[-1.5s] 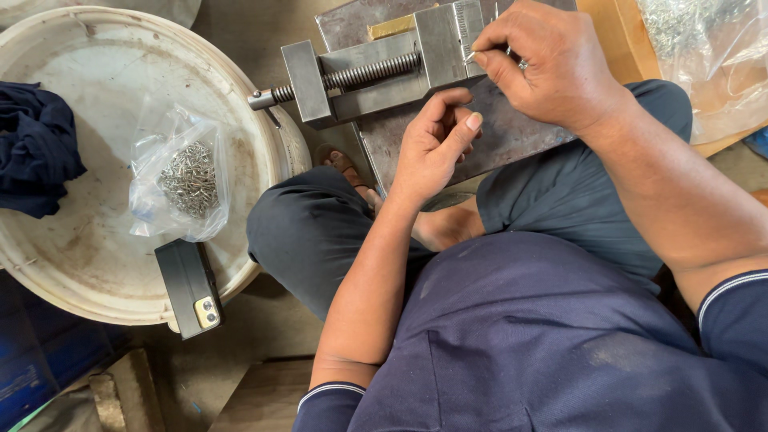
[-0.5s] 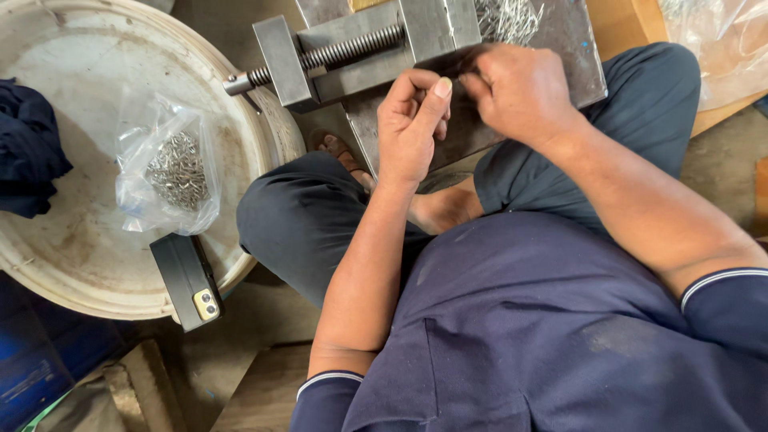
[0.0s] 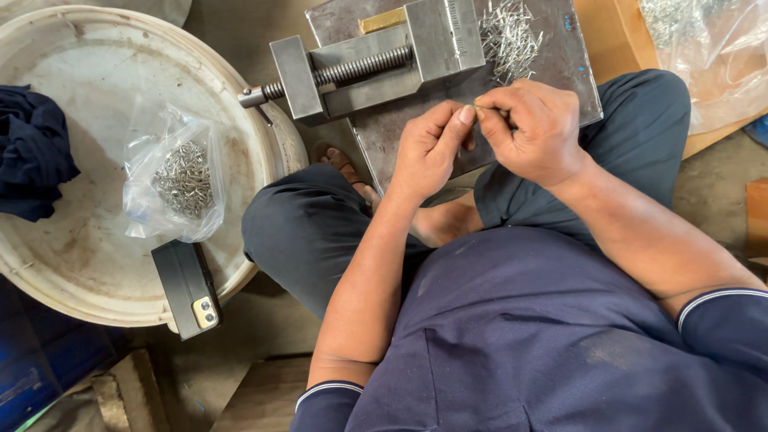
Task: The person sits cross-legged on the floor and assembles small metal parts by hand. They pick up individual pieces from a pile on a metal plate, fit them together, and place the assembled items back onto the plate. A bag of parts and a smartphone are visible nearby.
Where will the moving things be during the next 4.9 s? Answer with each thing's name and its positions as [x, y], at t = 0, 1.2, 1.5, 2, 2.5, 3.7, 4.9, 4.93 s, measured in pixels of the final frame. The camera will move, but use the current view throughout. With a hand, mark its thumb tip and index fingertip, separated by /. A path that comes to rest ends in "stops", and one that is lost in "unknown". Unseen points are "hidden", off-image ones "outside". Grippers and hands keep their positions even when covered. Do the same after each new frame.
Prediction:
small metal pin: hidden hidden hidden hidden hidden [517, 93] [472, 110] [471, 107]
left hand: [467, 112]/[475, 124] [459, 107]/[463, 125] [460, 108]/[464, 126] [459, 111]/[465, 126] [462, 114]/[468, 123] [467, 119]/[464, 96] [459, 115]/[466, 130] [458, 115]/[464, 131]
right hand: [478, 105]/[485, 101] [477, 84]/[471, 57] [475, 84]/[469, 61] [481, 109]/[481, 102] [483, 97]/[489, 96] [530, 100]/[531, 96] [475, 105]/[487, 103] [478, 96]/[487, 95]

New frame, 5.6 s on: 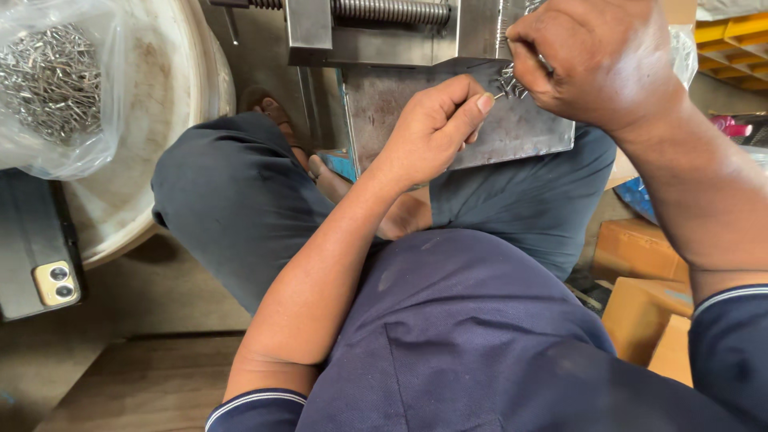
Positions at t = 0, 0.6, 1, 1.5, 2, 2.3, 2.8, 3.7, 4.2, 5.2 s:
small metal pin: [498, 96] [501, 97] [502, 96] [501, 95] [498, 90] [499, 105] [518, 40] hidden hidden hidden
left hand: [489, 100]/[480, 121] [490, 100]/[478, 121] [491, 101]/[480, 121] [490, 100]/[481, 120] [485, 92]/[481, 117] [489, 100]/[483, 124] [490, 91]/[486, 103] [472, 85]/[461, 104] [480, 88]/[469, 102] [494, 101]/[492, 90]
right hand: [536, 43]/[527, 42] [533, 35]/[559, 40] [541, 34]/[560, 43] [544, 39]/[545, 43] [526, 86]/[530, 71] [499, 107]/[506, 98] [538, 45]/[539, 44] [491, 127]/[496, 121] [483, 126]/[494, 124] [510, 116]/[508, 114]

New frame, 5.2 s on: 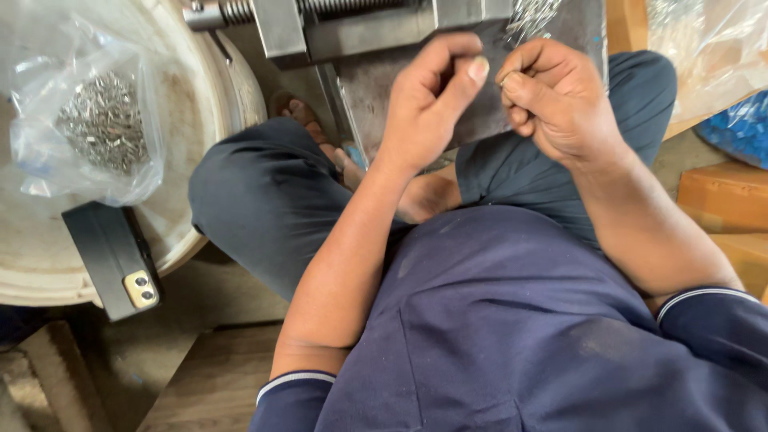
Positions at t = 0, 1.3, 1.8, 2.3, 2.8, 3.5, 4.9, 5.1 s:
small metal pin: [500, 83] [512, 31] hidden hidden hidden hidden hidden hidden
small metal pin: hidden hidden hidden [494, 71] [499, 45] hidden hidden hidden
left hand: [479, 67]/[478, 55] [456, 58]/[461, 61] [456, 57]/[459, 64] [487, 79]/[497, 80] [475, 71]/[480, 82] [459, 55]/[466, 65] [474, 69]/[468, 71] [482, 70]/[476, 72]
right hand: [504, 80]/[503, 77] [518, 32]/[522, 30] [479, 66]/[481, 59] [513, 70]/[507, 71] [509, 42]/[517, 41] [531, 11]/outside [474, 86]/[483, 76] [487, 70]/[502, 67]

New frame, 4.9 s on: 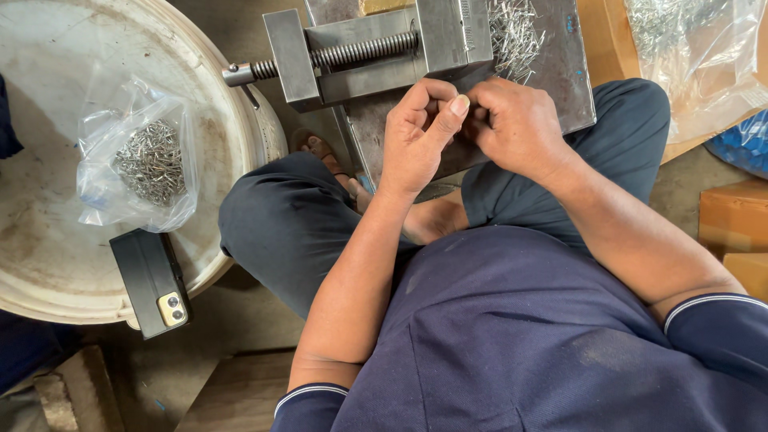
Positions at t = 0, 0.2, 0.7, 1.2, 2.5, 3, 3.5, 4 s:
small metal pin: hidden [477, 103] [464, 91] [461, 87] [458, 88] [456, 86] stops
small metal pin: hidden hidden hidden hidden [463, 66] [473, 65] [478, 70] [475, 97]
right hand: [467, 118]/[474, 109] [476, 104]/[489, 101] [481, 73]/[487, 56] [469, 70]/[479, 51] [470, 68]/[477, 68] [480, 63]/[489, 61] [499, 64]/[500, 69] [492, 91]/[495, 89]

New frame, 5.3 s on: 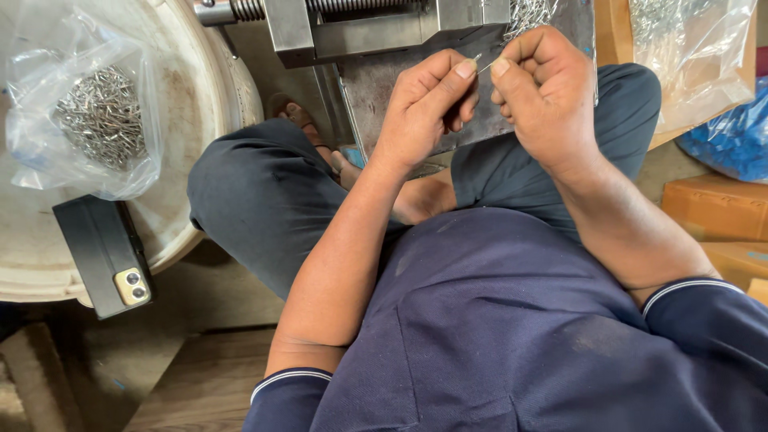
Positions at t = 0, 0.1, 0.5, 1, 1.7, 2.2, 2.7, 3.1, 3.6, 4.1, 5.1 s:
small metal pin: [476, 58] [475, 55] [476, 51] [488, 63] [482, 61] [461, 47] [464, 51] [465, 52] [467, 53] [477, 74] hidden
small metal pin: [485, 68] [486, 72] [487, 73] [488, 75] [485, 72] [494, 11] [491, 9] [483, 18] hidden hidden hidden
left hand: [466, 65]/[473, 90] [466, 60]/[473, 88] [469, 60]/[478, 82] [474, 69]/[477, 96] [472, 66]/[470, 96] [452, 56]/[463, 82] [457, 59]/[466, 83] [458, 61]/[468, 85] [459, 62]/[467, 88] [469, 74]/[475, 102] [469, 72]/[467, 83]
right hand: [499, 62]/[504, 67] [505, 60]/[508, 67] [501, 59]/[514, 70] [498, 69]/[512, 72] [491, 70]/[505, 69] [512, 4]/[518, 10] [513, 3]/[516, 6] [497, 16]/[509, 14] [518, 16]/[515, 6] [486, 73]/[488, 64] [540, 10]/[549, 11]

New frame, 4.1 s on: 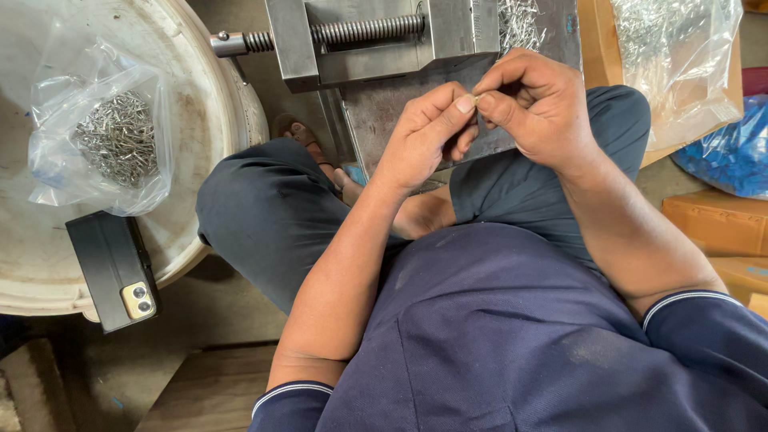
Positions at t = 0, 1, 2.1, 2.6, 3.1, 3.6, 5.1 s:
small metal pin: hidden hidden hidden [509, 113] [508, 109] [506, 105] [494, 45]
left hand: [468, 97]/[474, 122] [468, 96]/[467, 105] [488, 111]/[479, 116] [497, 114]/[489, 115] [485, 105]/[479, 100] [503, 105]/[503, 121] [478, 112]/[481, 97]
right hand: [484, 97]/[486, 89] [533, 40]/[540, 41] [513, 96]/[521, 97] [532, 107]/[536, 104] [512, 124]/[520, 121] [517, 103]/[515, 103] [506, 43]/[515, 40]

